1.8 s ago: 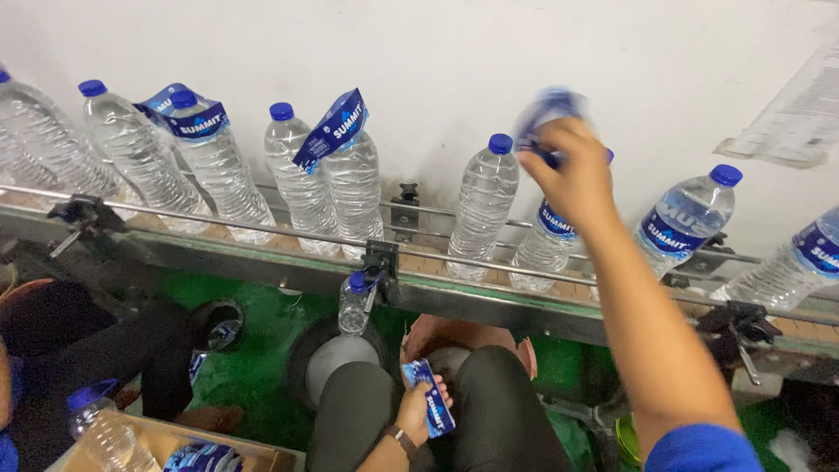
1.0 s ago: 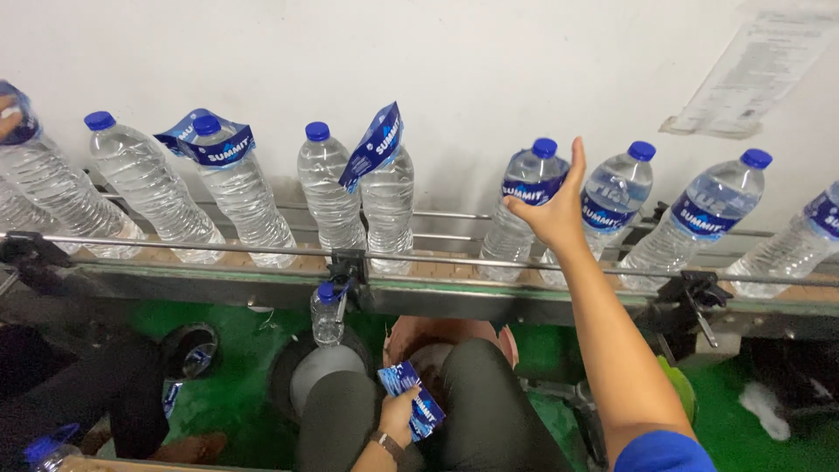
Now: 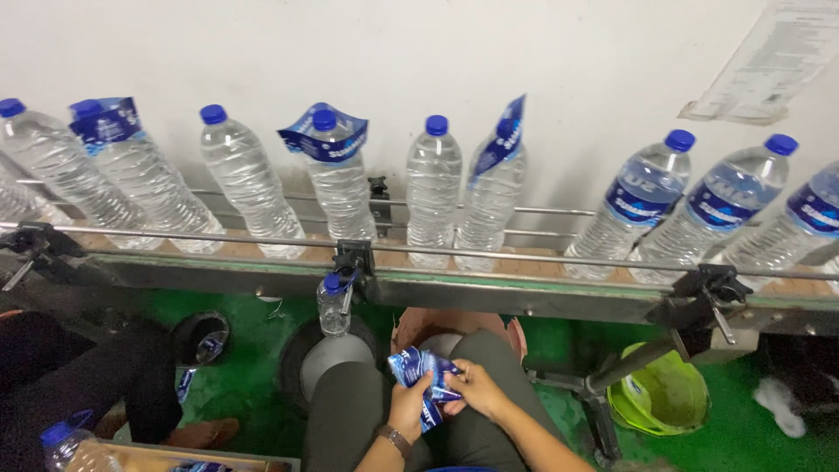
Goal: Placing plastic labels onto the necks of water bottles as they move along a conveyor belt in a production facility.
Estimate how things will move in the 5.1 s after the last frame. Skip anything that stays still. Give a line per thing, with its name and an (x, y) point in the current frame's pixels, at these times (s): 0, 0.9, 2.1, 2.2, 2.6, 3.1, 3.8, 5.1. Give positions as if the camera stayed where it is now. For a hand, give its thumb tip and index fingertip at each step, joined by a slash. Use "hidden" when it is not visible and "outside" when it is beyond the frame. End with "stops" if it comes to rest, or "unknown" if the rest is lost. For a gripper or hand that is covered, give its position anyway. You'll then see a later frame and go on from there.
stack of blue plastic labels: (417, 384) (425, 383) (407, 383) (411, 370) (266, 164) (369, 296) (407, 342) (421, 368)
blue Summit sleeve label: (443, 378) (522, 132) (680, 164) stops
blue Summit sleeve label: hidden hidden (434, 363) (458, 307) (503, 139) (554, 163) (623, 196) (623, 196)
blue Summit sleeve label: hidden hidden hidden hidden hidden hidden (450, 330) (552, 199)
left hand: (431, 371)/(431, 368) (433, 368)/(433, 369) (422, 368)/(423, 374) (424, 355)/(426, 359) (323, 172)/(253, 152) (380, 282)/(385, 267) (424, 329)/(433, 330) (439, 349)/(428, 343)
right hand: (442, 376)/(442, 372) (498, 156)/(546, 86) (437, 364)/(457, 371) (455, 316)/(452, 320) (499, 156)/(509, 131) (526, 184)/(603, 128) (460, 329)/(473, 342) (527, 213)/(604, 168)

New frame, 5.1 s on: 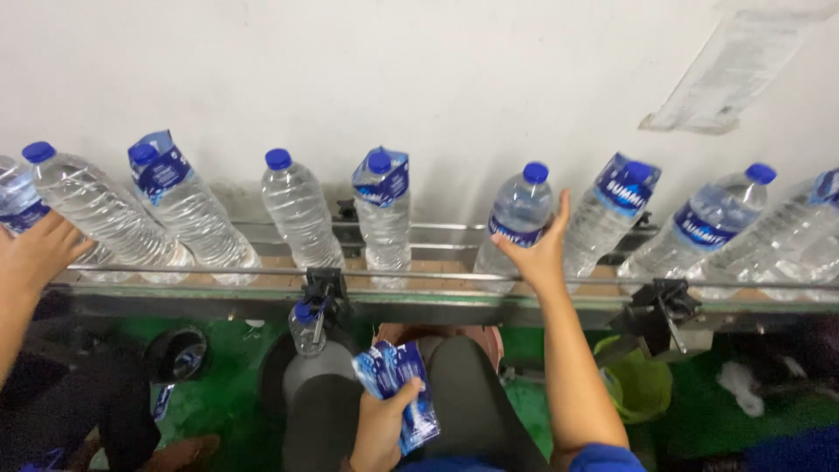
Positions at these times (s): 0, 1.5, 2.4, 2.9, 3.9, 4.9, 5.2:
stack of blue plastic labels: (397, 391) (392, 393) (383, 402) (380, 398) (386, 395) (391, 400) (382, 397)
blue Summit sleeve label: (519, 223) (659, 221) (659, 221) hidden hidden hidden hidden
blue Summit sleeve label: hidden (449, 214) (536, 218) (536, 218) (536, 218) (536, 218) hidden
blue Summit sleeve label: hidden hidden (334, 144) (371, 200) (622, 229) stops
blue Summit sleeve label: hidden hidden hidden hidden hidden (404, 161) (423, 187)
left hand: (414, 372)/(404, 364) (403, 375)/(389, 369) (387, 384)/(390, 372) (390, 383)/(395, 380) (399, 380)/(393, 376) (403, 386)/(404, 384) (395, 382)/(385, 376)
right hand: (496, 236)/(569, 190) (424, 234)/(491, 177) (342, 157)/(351, 153) (377, 206)/(423, 155) (414, 405)/(426, 363) (390, 169)/(401, 158) (407, 198)/(461, 132)

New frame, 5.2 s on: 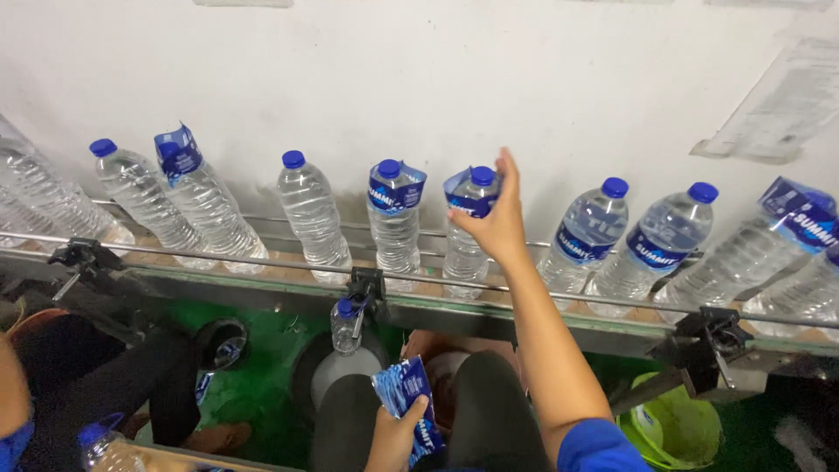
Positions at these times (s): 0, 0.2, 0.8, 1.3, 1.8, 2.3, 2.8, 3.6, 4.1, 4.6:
blue Summit sleeve label: (472, 193) (496, 198) (580, 232) (580, 232) (580, 232) (580, 232) (580, 232) (580, 232) (580, 232) hidden
blue Summit sleeve label: hidden hidden (431, 380) (457, 147) (480, 205) (530, 230) (670, 242) stops
blue Summit sleeve label: hidden hidden hidden hidden hidden hidden (421, 393) (455, 191) (506, 231) (546, 231)
left hand: (422, 390)/(412, 384) (423, 390)/(413, 388) (422, 381)/(417, 379) (428, 398)/(434, 387) (422, 394)/(418, 391) (425, 394)/(413, 393) (409, 386)/(409, 380) (412, 391)/(408, 389) (424, 391)/(425, 394) (423, 392)/(415, 389)
right hand: (448, 210)/(505, 151) (467, 214)/(535, 156) (426, 402)/(417, 372) (437, 180)/(446, 174) (460, 222)/(505, 181) (497, 248)/(574, 202) (437, 389)/(451, 392) (442, 204)/(482, 145) (483, 247)/(546, 195) (462, 387)/(485, 352)

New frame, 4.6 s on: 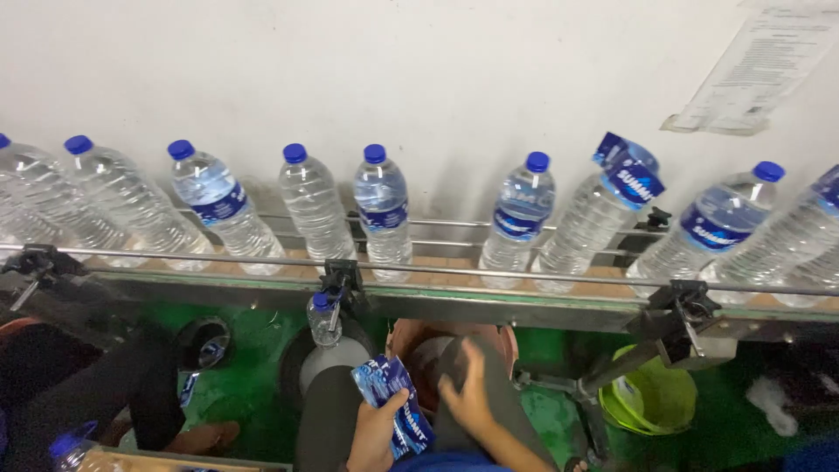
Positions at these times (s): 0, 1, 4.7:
blue Summit sleeve label: hidden (449, 134) outside
left hand: (403, 385)/(395, 382) (392, 402)/(400, 395) unknown
right hand: (443, 376)/(465, 341) (434, 164)/(444, 153) (406, 407)/(402, 382)

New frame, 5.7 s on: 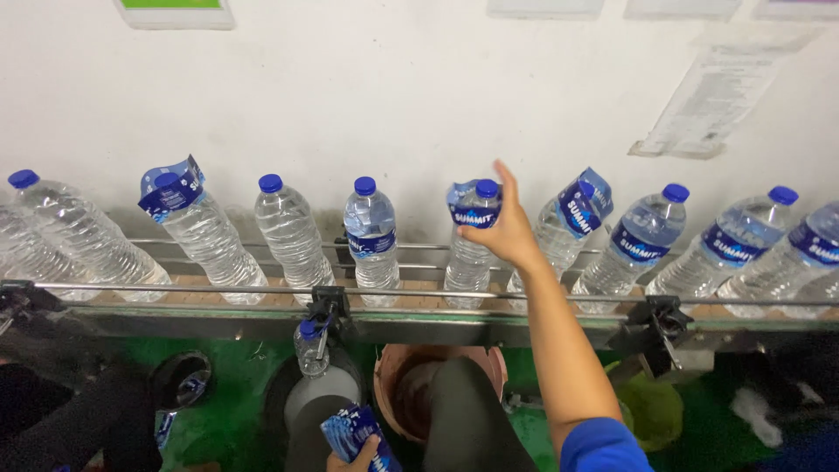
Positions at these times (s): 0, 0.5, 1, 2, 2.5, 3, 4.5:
stack of blue plastic labels: (359, 438) (362, 433) (361, 434) (360, 437) (352, 435) hidden (397, 413)
blue Summit sleeve label: (475, 206) (555, 236) (685, 242) stops
blue Summit sleeve label: hidden hidden hidden (479, 193) (527, 208) (576, 219) (822, 206)
right hand: (458, 233)/(499, 162) (499, 264)/(566, 232) (401, 425)/(390, 394) (466, 200)/(477, 194) (502, 223)/(570, 168) (544, 226)/(635, 180) (515, 224)/(514, 223)

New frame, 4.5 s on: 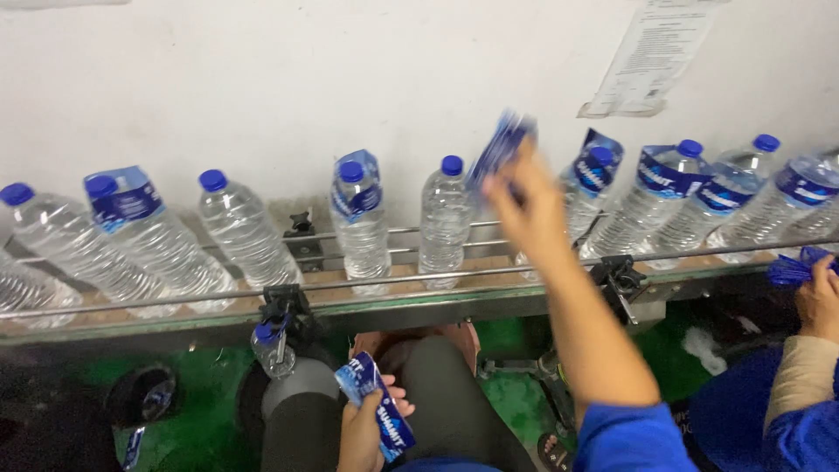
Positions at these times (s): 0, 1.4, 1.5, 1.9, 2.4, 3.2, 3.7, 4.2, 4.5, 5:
stack of blue plastic labels: (375, 403) (351, 403) (354, 399) (370, 406) (374, 407) (366, 410) (359, 405) (358, 404) (365, 404) (355, 400)
blue Summit sleeve label: (502, 151) (560, 202) stops
blue Summit sleeve label: hidden (374, 385) (365, 385) (431, 131) (464, 177) (575, 168) stops
blue Summit sleeve label: hidden hidden hidden hidden hidden (447, 198) (458, 182) (510, 216) (532, 209) (582, 202)
left hand: (379, 384)/(393, 379) (371, 385)/(369, 384) (377, 389)/(378, 390) (382, 394)/(385, 391) (387, 395)/(378, 401) (372, 399)/(385, 396) (374, 393)/(374, 393) (384, 398)/(368, 410) (384, 401)/(381, 398) (371, 392)/(368, 399)
right hand: (476, 201)/(474, 201) (394, 384)/(408, 389) (407, 384)/(403, 385) (437, 157)/(448, 152) (463, 193)/(469, 153) (436, 236)/(445, 238) (450, 190)/(483, 132) (485, 224)/(552, 184) (491, 250)/(558, 217) (407, 387)/(403, 382)

